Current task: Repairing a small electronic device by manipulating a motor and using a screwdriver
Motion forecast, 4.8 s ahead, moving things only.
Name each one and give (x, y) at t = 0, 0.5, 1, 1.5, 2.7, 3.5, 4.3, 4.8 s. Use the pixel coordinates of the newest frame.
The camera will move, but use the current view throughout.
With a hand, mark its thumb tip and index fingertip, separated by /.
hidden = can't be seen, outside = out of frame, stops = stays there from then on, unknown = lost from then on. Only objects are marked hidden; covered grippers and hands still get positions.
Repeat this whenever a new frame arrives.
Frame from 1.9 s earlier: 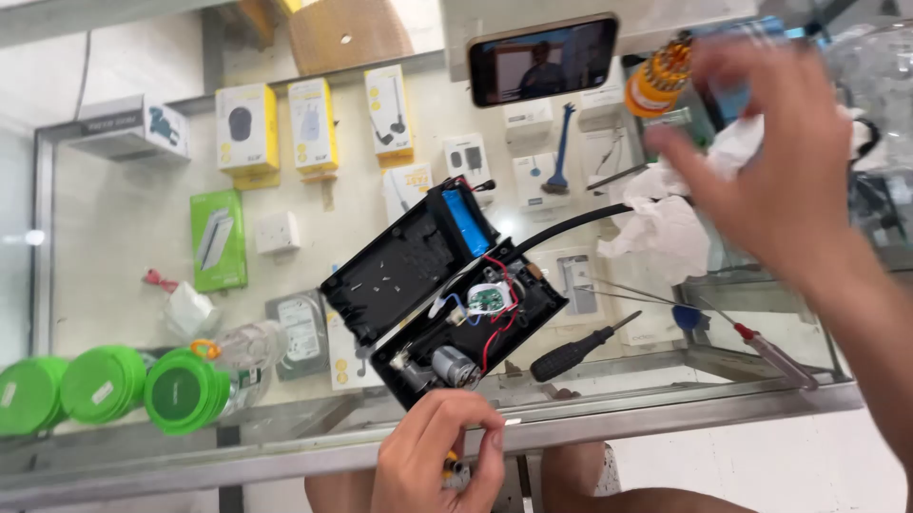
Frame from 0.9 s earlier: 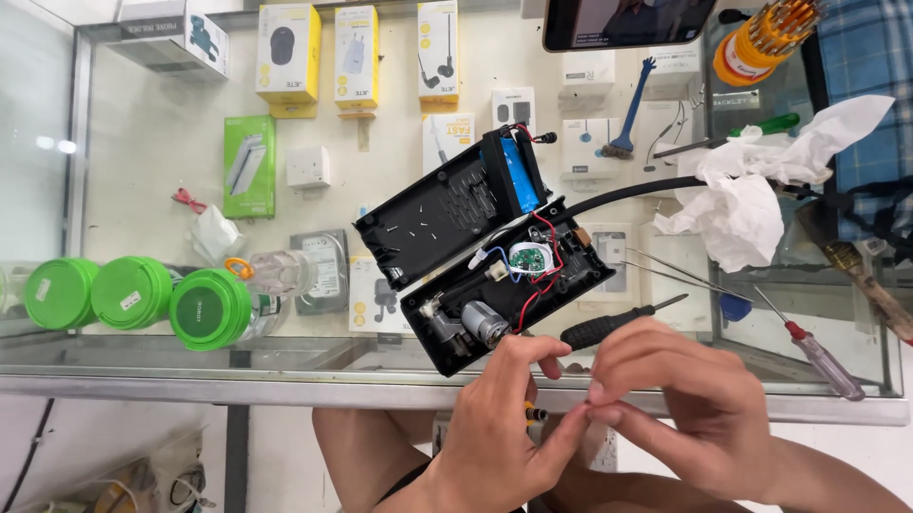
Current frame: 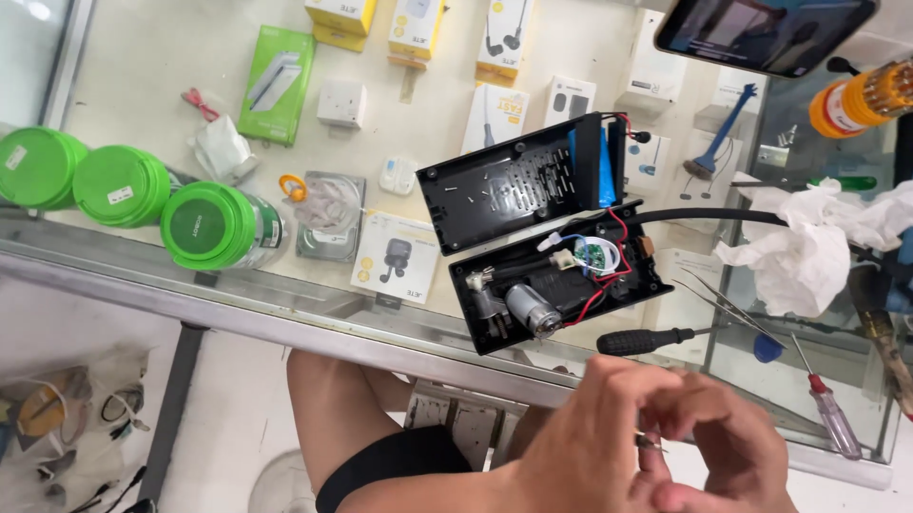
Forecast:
red and yellow precision screwdriver: (645, 440) (688, 430) (656, 401) (625, 372) (632, 359) (647, 311) (634, 326) (634, 324)
small silver cylindrical motor: (532, 309) (532, 309) (532, 309) (535, 316) (536, 329) stops
left hand: (629, 453)/(664, 379) (715, 463)/(703, 387) (549, 404)/(568, 372) (534, 315)/(565, 277) (544, 302)/(562, 290) (551, 311)/(576, 296) (554, 310)/(577, 293) (568, 299)/(583, 292)
right hand: (663, 494)/(674, 441) (672, 422)/(691, 410) (640, 414)/(655, 385) (627, 382)/(631, 357) (638, 356)/(626, 339) (617, 306)/(599, 306) (592, 333)/(589, 319) (598, 335)/(589, 321)

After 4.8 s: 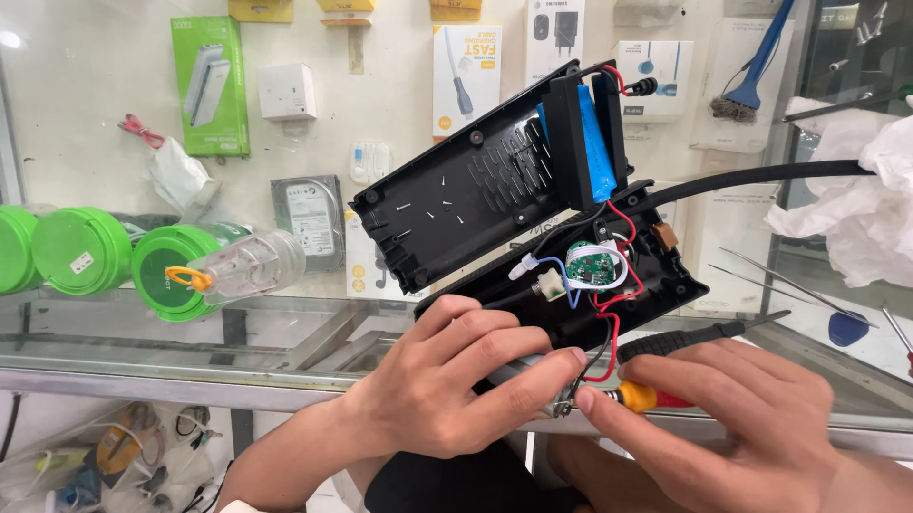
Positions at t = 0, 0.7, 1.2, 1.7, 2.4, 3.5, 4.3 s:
red and yellow precision screwdriver: (648, 398) (636, 388) (678, 400) (660, 400) (666, 421) (629, 392) (610, 381)
small silver cylindrical motor: (535, 389) (543, 400) (546, 404) (533, 411) (512, 398) (519, 415) (513, 420)
left hand: (547, 387)/(571, 360) (554, 377)/(565, 363) (535, 418)/(567, 366) (528, 405)/(555, 372) (518, 397)/(543, 390) (560, 421)/(538, 380) (561, 439)/(533, 391)
right hand: (600, 412)/(585, 400) (593, 388)/(584, 397) (623, 398)/(602, 398) (618, 423)/(586, 406) (591, 430)/(588, 406) (596, 418)/(563, 407) (579, 414)/(553, 408)

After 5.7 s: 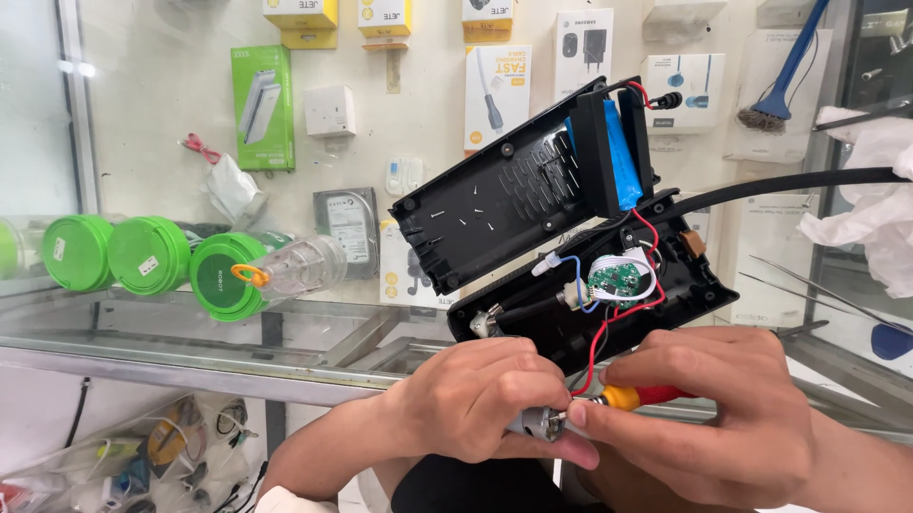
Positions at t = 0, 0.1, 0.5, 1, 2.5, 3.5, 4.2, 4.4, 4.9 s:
red and yellow precision screwdriver: (636, 396) (636, 396) (634, 394) (625, 398) (602, 405) (608, 402) (606, 394) stops
small silver cylindrical motor: (535, 422) (535, 422) (537, 425) (543, 431) (541, 410) (565, 401) (572, 394) (580, 393) (580, 390)
left hand: (595, 459)/(561, 398) (593, 461)/(563, 396) (595, 448)/(560, 402) (579, 437)/(550, 398) (532, 429)/(507, 414) (556, 394)/(516, 406) (548, 366)/(589, 346) (574, 372)/(592, 352) (555, 364)/(583, 349)
right hand: (582, 434)/(573, 408) (576, 439)/(575, 407) (589, 422)/(579, 413) (581, 422)/(572, 420) (648, 433)/(615, 400) (655, 424)/(622, 391) (652, 419)/(623, 386) (647, 426)/(620, 386) (651, 418)/(624, 383)

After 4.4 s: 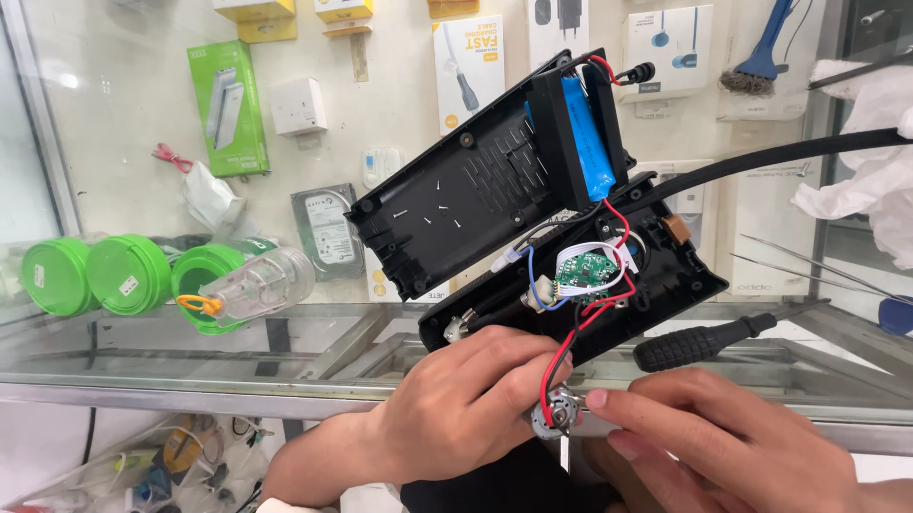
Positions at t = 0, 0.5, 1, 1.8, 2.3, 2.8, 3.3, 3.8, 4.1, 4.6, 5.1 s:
red and yellow precision screwdriver: (583, 402) (586, 397) (625, 398) (559, 391) (549, 378) (548, 375) (553, 377) (858, 320) (863, 223) hidden hidden
small silver cylindrical motor: (551, 410) (550, 408) (540, 409) (529, 409) (526, 398) (527, 395) (526, 396) (520, 400) (545, 378) (536, 366) (545, 400)
curved metal tweezers: (813, 268) (813, 268) (813, 268) (813, 268) (813, 268) (813, 268) (813, 268) (813, 268) (813, 268) (862, 267) (653, 423)
left hand: (545, 387)/(562, 365) (523, 381)/(552, 362) (522, 366)/(542, 364) (533, 378)/(532, 370) (524, 370)/(529, 357) (535, 375)/(528, 355) (526, 366)/(527, 358) (555, 408)/(537, 374) (548, 401)/(567, 353) (535, 392)/(568, 342) (555, 431)/(560, 373)
right hand: (630, 434)/(598, 395) (634, 425)/(602, 391) (618, 432)/(591, 384) (585, 399)/(570, 395) (578, 399)/(559, 389) (564, 394)/(557, 386) (589, 399)/(568, 387) (804, 306)/(813, 294) (867, 225)/(867, 213) (860, 304)/(850, 285) (686, 420)/(672, 405)

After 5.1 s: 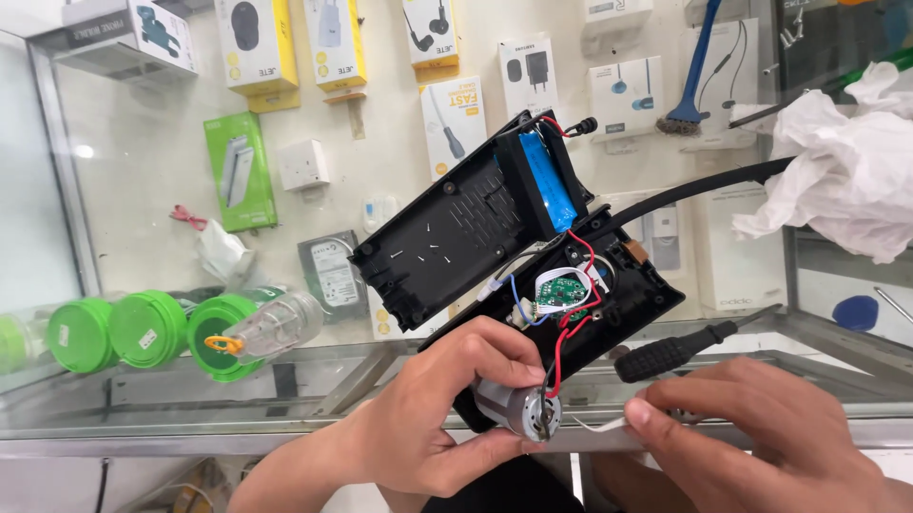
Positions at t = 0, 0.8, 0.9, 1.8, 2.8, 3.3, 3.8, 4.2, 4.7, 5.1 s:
small silver cylindrical motor: (518, 406) (526, 409) (526, 409) (520, 405) (533, 413) (534, 414) (536, 410) (536, 409) (541, 414) (548, 417)
curved metal tweezers: (616, 423) (597, 402) (592, 401) (584, 396) (590, 399) (591, 399) (592, 406) (601, 396) (602, 424) (602, 421)
left hand: (529, 433)/(527, 381) (522, 419)/(530, 387) (520, 422)/(525, 390) (515, 406)/(520, 382) (533, 415)/(528, 390) (534, 413)/(532, 390) (539, 413)/(532, 393) (538, 413)/(536, 381) (523, 399)/(551, 391) (529, 404)/(556, 395)
right hand: (645, 419)/(628, 404) (634, 414)/(610, 399) (628, 414)/(608, 396) (604, 423)/(599, 388) (621, 414)/(613, 377) (629, 408)/(613, 378) (616, 434)/(611, 395) (621, 429)/(620, 382) (620, 419)/(606, 395) (621, 427)/(607, 391)

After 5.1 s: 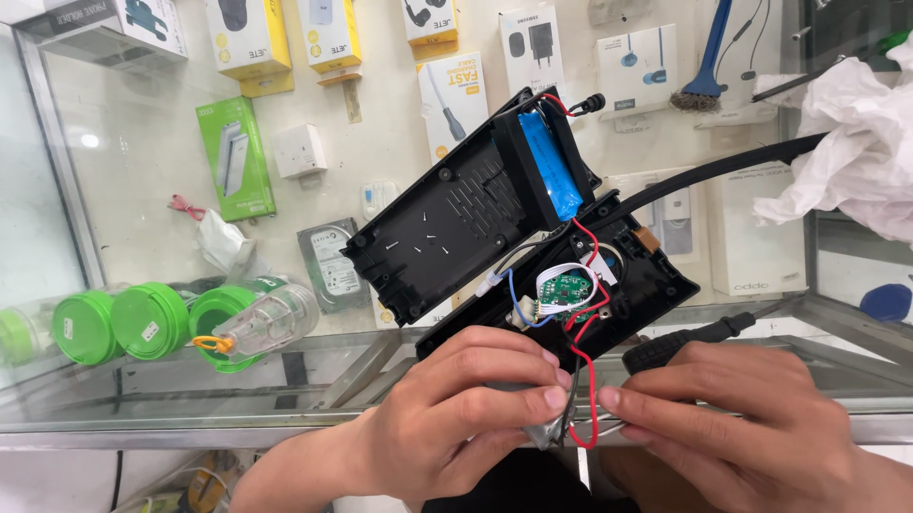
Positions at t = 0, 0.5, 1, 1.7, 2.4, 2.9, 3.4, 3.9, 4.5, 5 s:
small silver cylindrical motor: (546, 427) (546, 426) (540, 425) (540, 420) (531, 417) (520, 408) (509, 405) (509, 402) (516, 394) (515, 411)
curved metal tweezers: (606, 426) (605, 416) (597, 429) (595, 434) (593, 433) (594, 418) (585, 432) (581, 426) (584, 426) (633, 430)
left hand: (527, 412)/(555, 404) (525, 420)/(557, 403) (533, 433)/(552, 396) (530, 435)/(548, 393) (539, 449)/(537, 387) (542, 452)/(526, 371) (541, 447)/(498, 377) (544, 440)/(491, 380) (553, 430)/(493, 379) (513, 414)/(514, 394)
right hand: (627, 432)/(612, 394) (640, 415)/(603, 402) (639, 406)/(609, 420) (621, 421)/(594, 412) (632, 420)/(590, 409) (615, 417)/(591, 392) (602, 420)/(593, 398) (600, 414)/(601, 400) (594, 417)/(604, 404) (635, 401)/(638, 392)

